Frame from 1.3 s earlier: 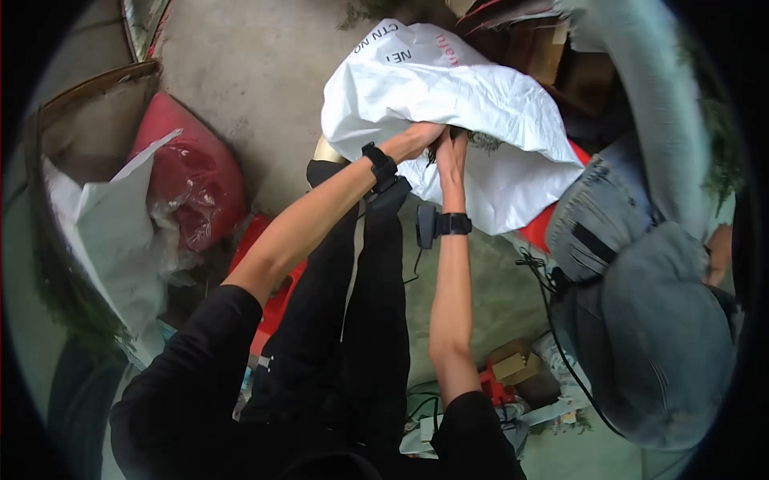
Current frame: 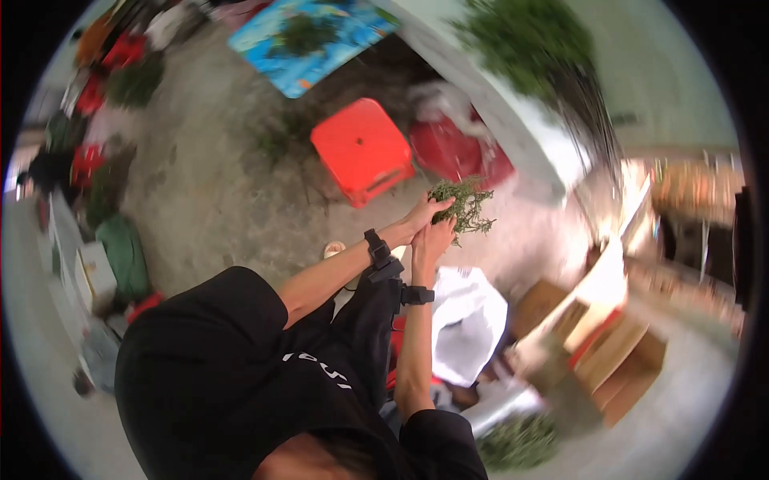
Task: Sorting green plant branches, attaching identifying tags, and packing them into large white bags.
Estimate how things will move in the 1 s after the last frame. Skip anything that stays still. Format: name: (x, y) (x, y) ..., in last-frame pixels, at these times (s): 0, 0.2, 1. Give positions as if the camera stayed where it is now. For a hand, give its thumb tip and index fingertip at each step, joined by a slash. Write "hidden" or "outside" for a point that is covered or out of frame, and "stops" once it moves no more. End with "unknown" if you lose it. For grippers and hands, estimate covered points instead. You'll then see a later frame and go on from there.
bunch of green plant sprigs: (461, 206) (400, 139) (302, 44)
left hand: (450, 198)/(443, 192) (383, 133)/(379, 132) (290, 52)/(286, 58)
right hand: (425, 215)/(441, 215) (372, 153)/(393, 145) (345, 40)/(356, 29)

